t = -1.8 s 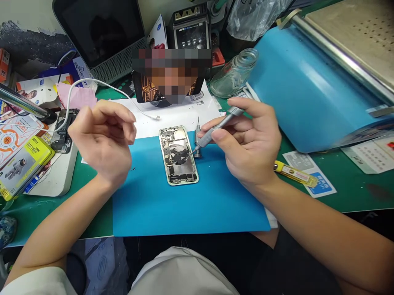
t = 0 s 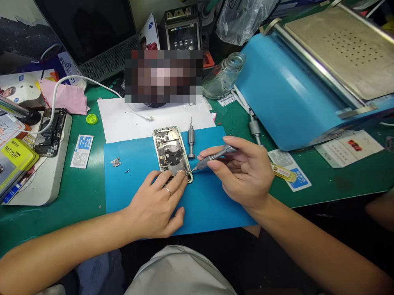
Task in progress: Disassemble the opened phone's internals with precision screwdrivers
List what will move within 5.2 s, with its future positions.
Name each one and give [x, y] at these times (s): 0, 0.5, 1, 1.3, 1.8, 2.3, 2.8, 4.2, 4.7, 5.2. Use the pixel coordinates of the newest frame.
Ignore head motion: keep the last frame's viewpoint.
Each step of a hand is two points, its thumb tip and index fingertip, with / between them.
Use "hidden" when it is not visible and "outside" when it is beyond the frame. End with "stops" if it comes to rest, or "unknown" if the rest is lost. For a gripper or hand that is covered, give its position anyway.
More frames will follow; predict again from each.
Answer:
grey precision screwdriver: [213, 157] [213, 165] [210, 174] [210, 173] [207, 173] [208, 175] [208, 177] [200, 184] [199, 183] [196, 185]
left hand: [185, 208]/[189, 178] [185, 208]/[189, 179] [187, 209]/[190, 181] [188, 209]/[189, 182] [187, 208]/[188, 181] [186, 208]/[189, 181] [185, 207]/[188, 181] [167, 200]/[184, 173] [169, 201]/[185, 170] [170, 200]/[184, 167]
right hand: [206, 164]/[227, 138] [201, 172]/[225, 153] [206, 179]/[221, 166] [206, 178]/[216, 164] [205, 178]/[212, 165] [206, 178]/[205, 176] [203, 181]/[209, 172] [194, 187]/[213, 182] [194, 186]/[209, 179] [194, 187]/[194, 187]

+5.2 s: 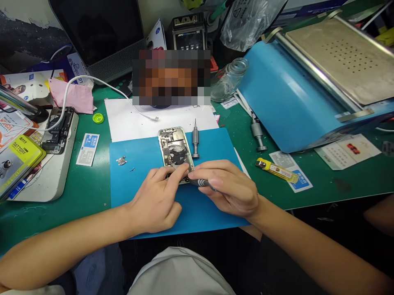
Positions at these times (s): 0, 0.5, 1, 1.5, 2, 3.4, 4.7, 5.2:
grey precision screwdriver: [203, 182] [198, 182] [202, 179] [201, 181] [245, 169] [213, 143] [221, 141] [202, 141]
left hand: [175, 199]/[189, 166] [174, 197]/[191, 166] [174, 198]/[192, 168] [174, 198]/[191, 168] [178, 194]/[189, 180] [189, 196]/[183, 175] [187, 200]/[182, 176] [186, 200]/[182, 175]
right hand: [200, 185]/[203, 182] [201, 190]/[199, 185] [207, 185]/[201, 178] [205, 183]/[206, 176] [229, 169]/[290, 148] [214, 154]/[201, 157] [216, 147]/[209, 145] [196, 145]/[189, 139]

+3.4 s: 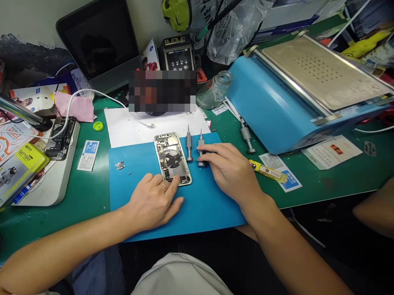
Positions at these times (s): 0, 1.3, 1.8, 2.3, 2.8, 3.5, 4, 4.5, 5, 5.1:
grey precision screwdriver: [201, 147] [209, 146] [192, 146] [211, 143] stops
small metal shield plate: [119, 166] [119, 166] [119, 166] [119, 166] [119, 166] [119, 166] [155, 158] [159, 158] [163, 160] [162, 162]
left hand: [185, 198]/[179, 178] [183, 202]/[179, 179] [183, 202]/[179, 178] [185, 203]/[181, 185] [115, 184]/[115, 175] [115, 167]/[121, 171] [158, 154]/[158, 164] [162, 155]/[163, 168] [163, 159]/[165, 172] [164, 159]/[164, 173]
right hand: [207, 158]/[195, 161] [209, 152]/[202, 150] [191, 149]/[184, 144] [190, 163]/[184, 160] [196, 157]/[191, 153] [196, 154]/[190, 151] [167, 166]/[162, 148] [164, 165]/[164, 155] [167, 164]/[165, 164] [168, 165]/[166, 163]

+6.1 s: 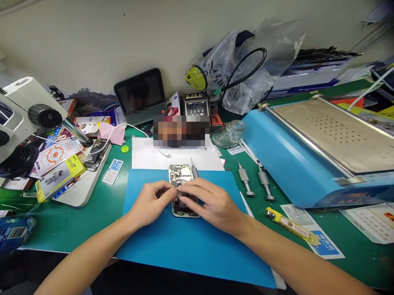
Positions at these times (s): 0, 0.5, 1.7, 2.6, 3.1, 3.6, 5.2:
small metal shield plate: [178, 193] [176, 200] [177, 200] [178, 202] [178, 202] [177, 199] hidden
left hand: [178, 189]/[178, 198] [165, 186]/[167, 186] [169, 196]/[169, 199] [172, 197]/[169, 198] stops
right hand: [183, 195]/[177, 191] [179, 201]/[176, 198] [179, 203]/[178, 200] [179, 205]/[177, 202] [180, 206]/[177, 203] [182, 202]/[175, 201] unknown

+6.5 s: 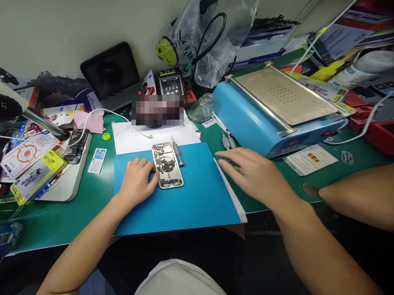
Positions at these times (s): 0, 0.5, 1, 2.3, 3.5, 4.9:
grey precision screwdriver: [226, 143] [226, 143] [217, 139] [184, 151] [191, 150] [191, 150]
grey precision screwdriver: [233, 142] [233, 142] hidden [198, 146] [201, 144] [196, 147]
left hand: [157, 172]/[153, 175] [156, 172]/[153, 175] [157, 172]/[154, 176] [158, 172]/[154, 175] [158, 172]/[154, 176] [127, 160]/[131, 160]
right hand: [218, 163]/[212, 157] [225, 159]/[220, 155] [217, 156]/[210, 150] [197, 164]/[191, 161] [210, 163]/[201, 161] [203, 163]/[198, 160]

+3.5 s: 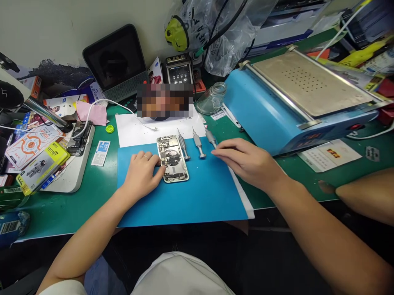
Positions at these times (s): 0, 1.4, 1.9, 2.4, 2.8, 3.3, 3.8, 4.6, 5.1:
grey precision screwdriver: [211, 137] [204, 141] stops
left hand: [163, 166]/[158, 169] [132, 153]/[135, 153] [137, 183]/[137, 170] [134, 175]/[136, 170] [133, 174]/[135, 176] [133, 172]/[134, 176] [133, 171]/[133, 175] [133, 170]/[134, 172] [134, 168]/[134, 172]
right hand: [219, 158]/[209, 156] [210, 158]/[205, 155] stops

